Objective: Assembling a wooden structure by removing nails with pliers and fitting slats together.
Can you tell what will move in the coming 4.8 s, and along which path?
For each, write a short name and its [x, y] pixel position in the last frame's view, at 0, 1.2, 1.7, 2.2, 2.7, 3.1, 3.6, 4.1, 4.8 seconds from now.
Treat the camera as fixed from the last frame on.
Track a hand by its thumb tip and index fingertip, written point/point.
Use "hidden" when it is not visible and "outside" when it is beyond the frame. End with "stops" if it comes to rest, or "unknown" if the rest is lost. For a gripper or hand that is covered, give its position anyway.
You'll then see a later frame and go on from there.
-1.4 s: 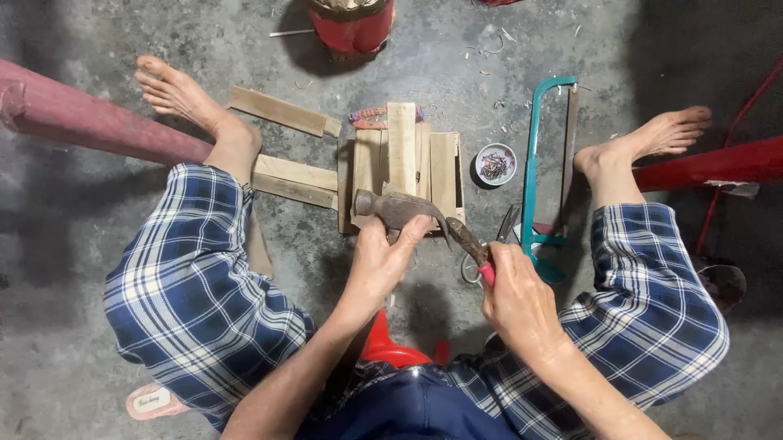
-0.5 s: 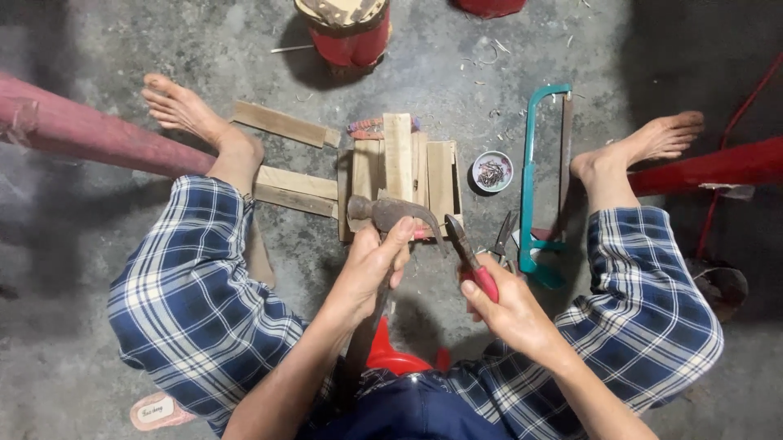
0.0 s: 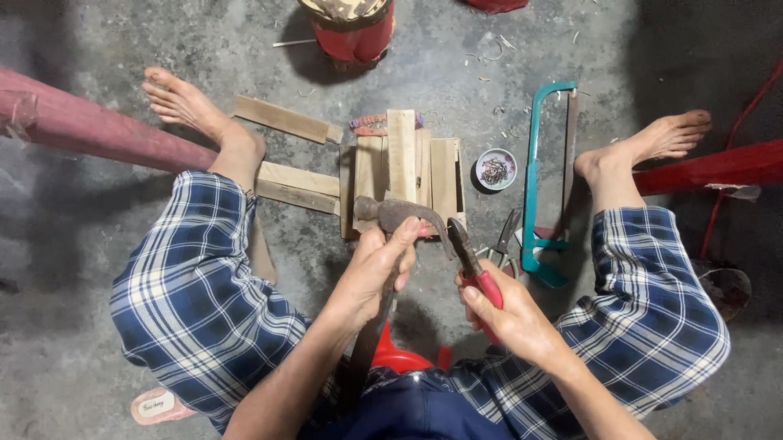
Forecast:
claw hammer with dark handle: [395, 216] [391, 215] [387, 210] [380, 208] [370, 213] [403, 233] [401, 248] [399, 262] [386, 311]
red-handled pliers: [477, 274] [473, 265] [471, 253] [463, 240] [504, 301] [482, 320] [475, 328] [486, 348] [464, 402]
left hand: [413, 221]/[428, 240] [423, 207]/[416, 259] [409, 202]/[401, 257] [399, 194]/[396, 247] [418, 244]/[415, 226] [444, 270]/[444, 272] [449, 273]/[450, 262] [446, 284]/[441, 278] [438, 330]/[435, 322]
right hand: [464, 289]/[458, 286] [477, 275]/[474, 253] [478, 259]/[481, 240] [470, 248]/[475, 230] [492, 316]/[484, 308] [468, 331]/[455, 328] [460, 343]/[450, 339] [482, 374]/[459, 338] [456, 437]/[439, 370]

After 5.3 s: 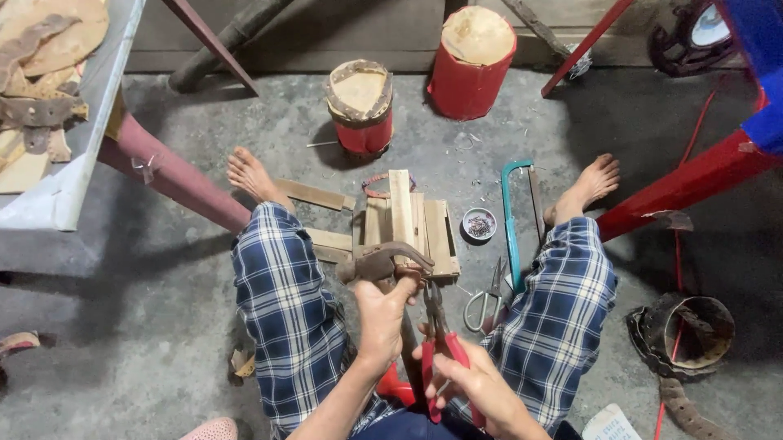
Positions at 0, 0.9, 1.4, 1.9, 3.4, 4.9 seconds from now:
claw hammer with dark handle: [376, 265] [370, 257] [370, 257] [369, 257] [367, 250] [395, 237]
red-handled pliers: [440, 339] [432, 321] [430, 319] [429, 320] [456, 309] [480, 285]
left hand: [413, 282]/[416, 273] [410, 269]/[401, 257] [410, 269]/[400, 258] [409, 268]/[402, 254] [401, 259]/[401, 242] [419, 254]/[426, 258]
right hand: [435, 357]/[417, 354] [427, 336]/[415, 316] [422, 335]/[413, 335] [421, 336]/[413, 316] [447, 325]/[437, 303] [474, 298]/[457, 286]

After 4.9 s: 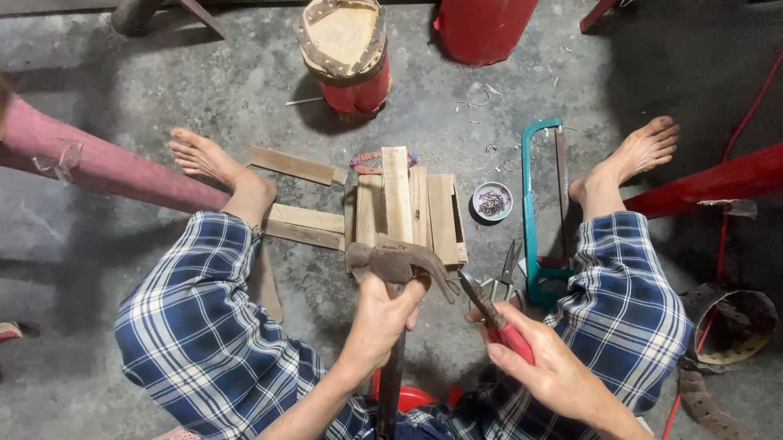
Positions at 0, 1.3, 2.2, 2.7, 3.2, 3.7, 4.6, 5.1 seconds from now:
red-handled pliers: [497, 324] [499, 316] [479, 332] [467, 328] [461, 333] [462, 332] [496, 326] [491, 319]
left hand: [421, 287]/[430, 292] [423, 278]/[417, 323] [425, 285]/[427, 264] [426, 287]/[422, 275] [422, 293]/[423, 287] [419, 294]/[424, 288] [426, 285]/[416, 299] [433, 289]/[430, 297]
right hand: [489, 345]/[468, 319] [485, 331]/[475, 310] [465, 346]/[453, 332] [455, 344]/[449, 326] [461, 355]/[433, 331] [463, 355]/[447, 329] [487, 347]/[470, 323] [483, 336]/[466, 314]

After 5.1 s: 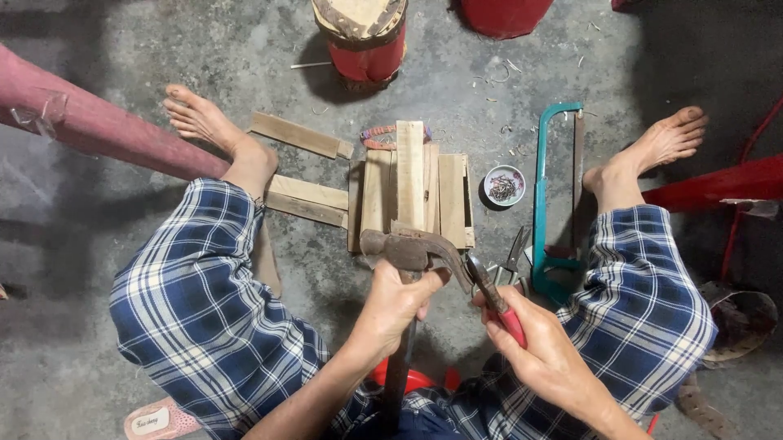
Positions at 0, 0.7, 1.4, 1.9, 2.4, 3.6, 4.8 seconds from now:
claw hammer with dark handle: [405, 253] [406, 251] [400, 247] [383, 241] [376, 237] [373, 240] [394, 245]
red-handled pliers: [502, 310] [498, 308] [491, 284] [474, 268] [463, 255] [463, 311] [470, 341]
left hand: [444, 277]/[440, 285] [433, 263]/[430, 269] [430, 256]/[409, 293] [412, 227]/[411, 278] [396, 227]/[391, 264] [418, 264]/[411, 244] [426, 282]/[430, 253]
right hand: [492, 328]/[475, 304] [499, 326]/[487, 293] [504, 303]/[501, 267] [491, 278]/[486, 253] [480, 264]/[478, 245] [462, 342]/[441, 291] [467, 381]/[441, 356]

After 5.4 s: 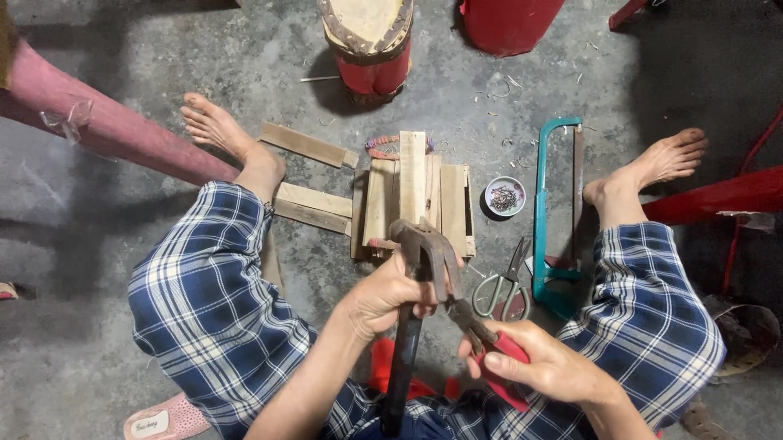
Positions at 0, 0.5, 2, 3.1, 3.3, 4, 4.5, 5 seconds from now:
claw hammer with dark handle: [416, 248] [413, 249] [415, 254] [395, 243] stops
red-handled pliers: [485, 340] [510, 305] [498, 287] [489, 287] [486, 300] [472, 306] stops
left hand: [440, 291]/[452, 262] [443, 286]/[449, 266] [440, 265]/[433, 304] [416, 252]/[411, 284] [426, 260]/[428, 258] [435, 264]/[431, 257] [430, 262]/[432, 247] [433, 263]/[432, 245]
right hand: [483, 356]/[467, 364] [489, 330]/[477, 310] [506, 305]/[498, 281] [489, 309]/[477, 295] [476, 316]/[469, 314] [468, 329]/[458, 318] [460, 330]/[439, 305] [461, 323]/[452, 315]

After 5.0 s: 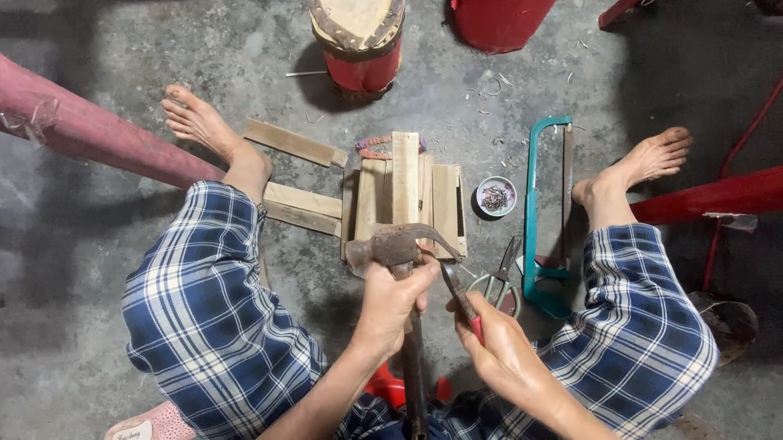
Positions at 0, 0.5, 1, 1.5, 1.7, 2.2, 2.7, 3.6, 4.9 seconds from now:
claw hammer with dark handle: [395, 247] [392, 247] [408, 257] [409, 255] [404, 250] [398, 246] [421, 257] [355, 231] [385, 261]
red-handled pliers: [469, 315] [503, 306] [504, 307] [493, 293] [486, 279] [480, 326] [497, 341] [543, 336] hidden
left hand: [434, 269]/[433, 250] [431, 266]/[431, 262] [443, 284]/[439, 286] [442, 279]/[439, 290] [436, 272]/[434, 275] [435, 269]/[436, 260] [452, 295]/[456, 280] [395, 260]/[389, 244] [425, 270]/[419, 256]
right hand: [463, 329]/[453, 322] [490, 317]/[482, 310] [506, 328]/[487, 313] [498, 312]/[494, 294] [499, 305]/[497, 279] [469, 338]/[467, 339] [482, 353]/[478, 358] [534, 296]/[546, 299] [438, 272]/[429, 254]

